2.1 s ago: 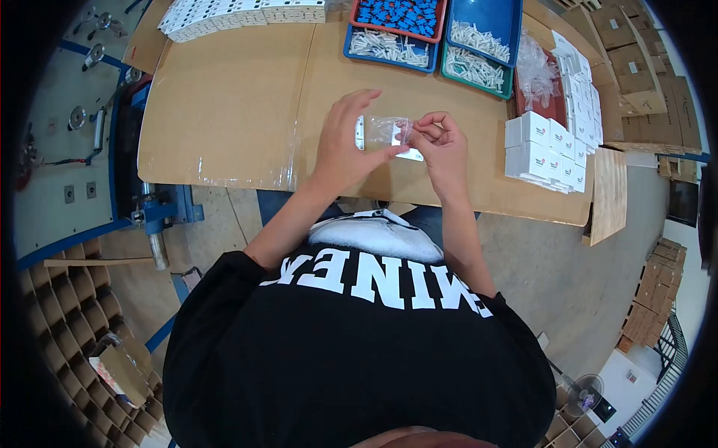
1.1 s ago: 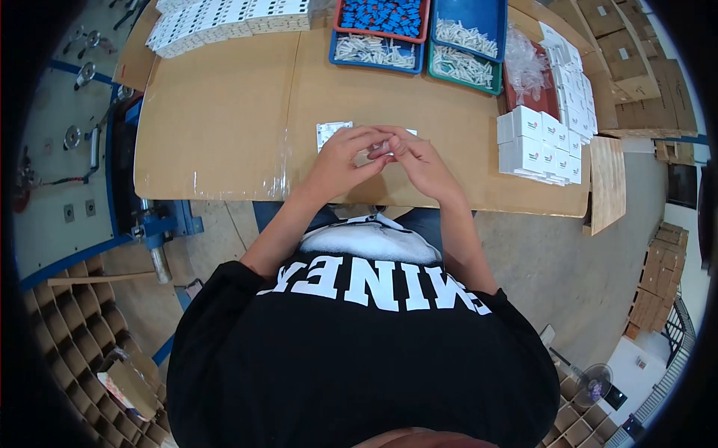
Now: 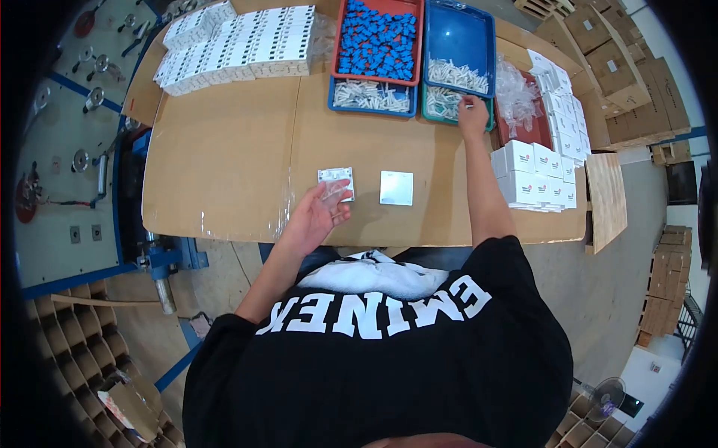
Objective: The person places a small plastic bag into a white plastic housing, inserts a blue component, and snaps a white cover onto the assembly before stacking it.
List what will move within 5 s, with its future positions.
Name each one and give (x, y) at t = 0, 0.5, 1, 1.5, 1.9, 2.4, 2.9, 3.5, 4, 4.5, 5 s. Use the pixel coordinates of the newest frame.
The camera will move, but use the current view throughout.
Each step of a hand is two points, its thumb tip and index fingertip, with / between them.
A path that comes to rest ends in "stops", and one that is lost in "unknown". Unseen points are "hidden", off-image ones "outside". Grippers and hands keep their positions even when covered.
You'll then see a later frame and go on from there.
small clear plastic bag: (332, 195) (354, 187) (348, 199) (344, 200) (339, 217) (341, 217) (343, 215) (339, 212) (338, 218) (344, 213) (345, 214)
white wall plug: hidden (386, 165) (346, 203) (337, 207) (334, 222) (337, 222) (338, 222) (338, 223) hidden hidden hidden
white wall plug: hidden hidden hidden hidden hidden hidden (368, 92) (339, 200) hidden hidden hidden
left hand: (320, 184)/(346, 183) (344, 173)/(371, 175) (341, 182)/(361, 184) (336, 184)/(361, 189) (334, 204)/(354, 210) (336, 203)/(356, 211) (336, 201)/(356, 209) (335, 201)/(352, 206) (335, 203)/(350, 206) (339, 200)/(359, 207) (339, 201)/(358, 208)
right hand: (461, 102)/(463, 100) (395, 159)/(393, 153) (356, 192)/(349, 189) (357, 171)/(349, 177) (361, 102)/(360, 98) (357, 102)/(356, 99) (360, 94)/(361, 91) (349, 202)/(345, 198) (338, 205)/(335, 207) (418, 119)/(414, 120) (450, 79)/(456, 81)

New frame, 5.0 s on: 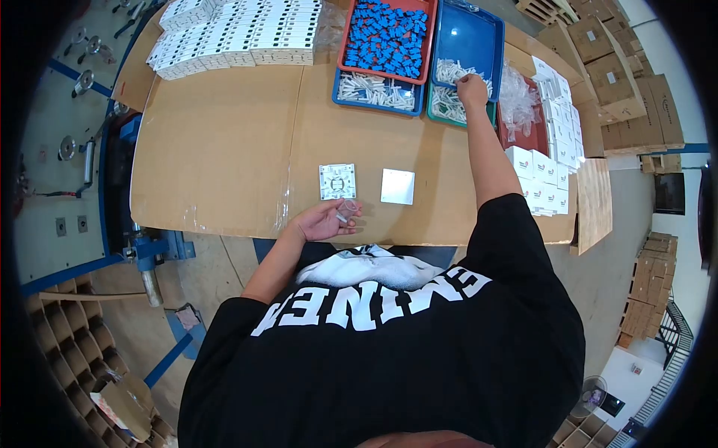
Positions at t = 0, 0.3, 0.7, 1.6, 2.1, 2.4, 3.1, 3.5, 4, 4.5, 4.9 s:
white wall plug: hidden (472, 74) (368, 181) (340, 201) hidden hidden hidden hidden hidden hidden hidden
white wall plug: hidden hidden hidden hidden hidden hidden (387, 165) (347, 201) hidden hidden hidden
right hand: (456, 80)/(462, 82) (471, 74)/(473, 75) (375, 180)/(373, 174) (342, 208)/(344, 210) (461, 114)/(462, 110) (449, 107)/(447, 103) (389, 159)/(390, 156) (352, 205)/(349, 202) (367, 136)/(366, 134) (368, 85)/(366, 76) (371, 160)/(370, 158)

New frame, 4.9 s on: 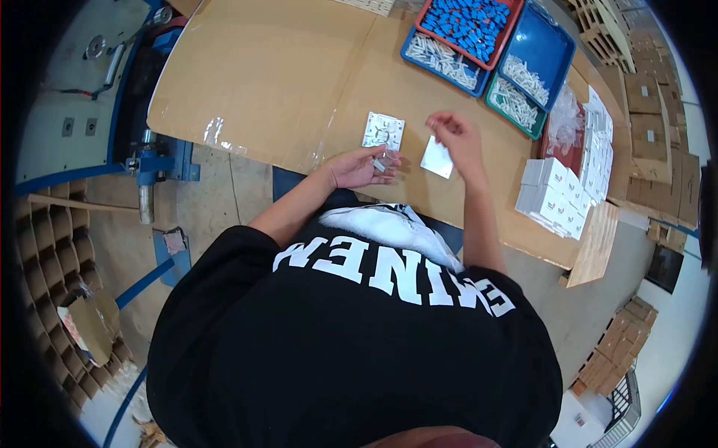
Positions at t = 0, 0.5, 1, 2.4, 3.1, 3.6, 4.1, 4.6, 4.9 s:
small clear plastic bag: (385, 161) (405, 152) (430, 147) (470, 147) (466, 150) (465, 149) (455, 142) (410, 144) (410, 143)
white wall plug: (433, 123) (414, 145) hidden hidden hidden hidden hidden hidden hidden
left hand: (382, 145)/(401, 156) (402, 136)/(418, 147) (430, 141)/(430, 143) (470, 137)/(468, 132) (466, 135)/(467, 130) (468, 138)/(465, 134) (461, 129)/(458, 128) (402, 125)/(407, 126) (399, 134)/(401, 131)
right hand: (432, 121)/(431, 119) (419, 146)/(420, 143) (448, 158)/(444, 151) (484, 147)/(481, 144) (484, 148)/(480, 146) (476, 145)/(473, 145) (469, 136)/(467, 136) (427, 144)/(425, 143) (419, 150)/(419, 138)

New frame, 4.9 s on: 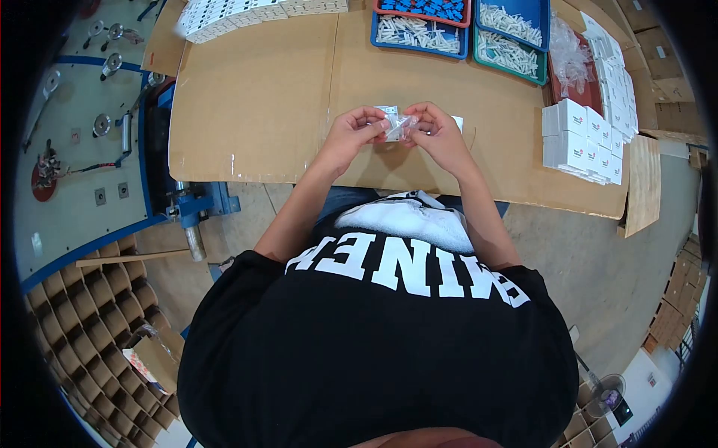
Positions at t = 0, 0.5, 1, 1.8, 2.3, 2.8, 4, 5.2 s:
small clear plastic bag: (397, 128) (394, 124) (391, 124) (381, 125) stops
small blue component: hidden hidden hidden hidden hidden hidden outside (411, 44)
left hand: (383, 122)/(386, 118) (382, 118)/(383, 111) (387, 129)/(386, 111) (372, 127)/(370, 122) (377, 144)/(374, 130) (379, 146)/(373, 129) (375, 138)/(360, 100) (372, 139)/(358, 104)
right hand: (408, 131)/(404, 120) (406, 133)/(400, 113) (402, 130)/(399, 112) (390, 126)/(389, 122) (395, 133)/(393, 130) (399, 135)/(396, 131) outside (414, 52)/(418, 44)

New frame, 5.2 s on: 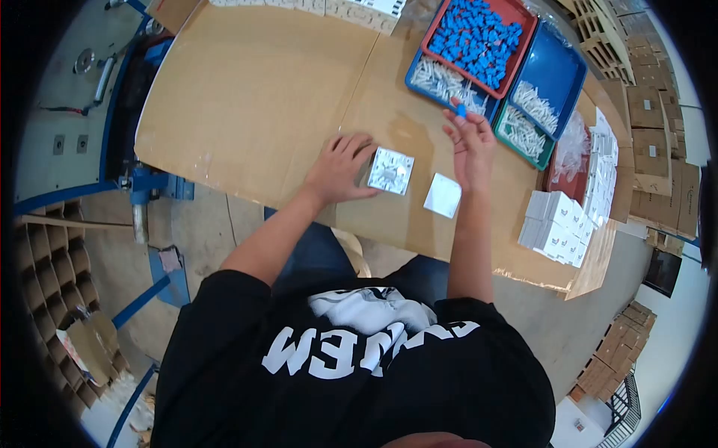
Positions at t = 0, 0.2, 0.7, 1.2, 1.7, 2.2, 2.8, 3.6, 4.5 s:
small clear plastic bag: (389, 174) (389, 174) (389, 174) (389, 174) (389, 174) (369, 183) (381, 218) (401, 222) hidden
white square plastic housing: (390, 171) (389, 172) (382, 173) (376, 173) (389, 174) (370, 195) (388, 240) (411, 242) (404, 233)
white square cover: (443, 196) (443, 196) (443, 196) (443, 196) (444, 194) (460, 210) (475, 245) (478, 246) (424, 241)
small blue component: (460, 110) (421, 149) (381, 159) (376, 160) (381, 158) (370, 172) (410, 227) (434, 228) hidden
left hand: (378, 190)/(375, 147) (378, 190)/(376, 148) (378, 191)/(373, 149) (376, 190)/(372, 149) (378, 192)/(374, 149) (366, 185)/(370, 162) (363, 205)/(414, 213) (403, 218)/(435, 215) (405, 209)/(430, 213)
right hand: (457, 118)/(463, 111) (421, 153)/(427, 147) (382, 165)/(387, 149) (380, 166)/(381, 150) (444, 202)/(466, 202) (470, 220)/(482, 212) (513, 251)/(486, 219) (513, 252)/(479, 214) (402, 267)/(423, 232)

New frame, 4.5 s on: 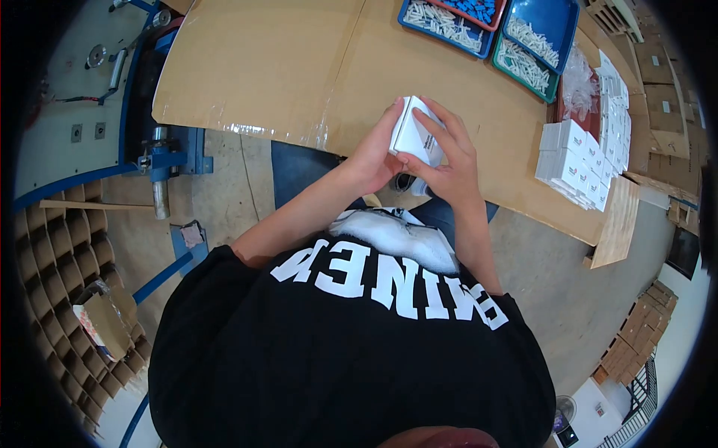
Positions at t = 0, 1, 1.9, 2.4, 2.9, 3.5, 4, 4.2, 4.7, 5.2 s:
white square plastic housing: (402, 129) (408, 133) (409, 148) (408, 148) (412, 148) (413, 142) (409, 139) (409, 139) (410, 144) (408, 149)
white square cover: (422, 133) (422, 141) (425, 152) (423, 152) (429, 152) (431, 147) (428, 143) (429, 145) (426, 150) (423, 155)
left hand: (398, 100)/(426, 111) (392, 100)/(429, 111) (401, 112)/(432, 122) (400, 114)/(429, 124) (405, 114)/(436, 126) (410, 111)/(435, 120) (402, 109)/(434, 116) (402, 107)/(434, 115) (404, 112)/(434, 119) (402, 119)/(432, 120)
right hand: (401, 158)/(415, 114) (401, 172)/(417, 122) (399, 182)/(413, 134) (400, 183)/(411, 134) (404, 183)/(421, 131) (409, 170)/(424, 122) (407, 169)/(420, 124) (406, 170)/(418, 125) (407, 175)/(416, 130) (401, 185)/(410, 138)

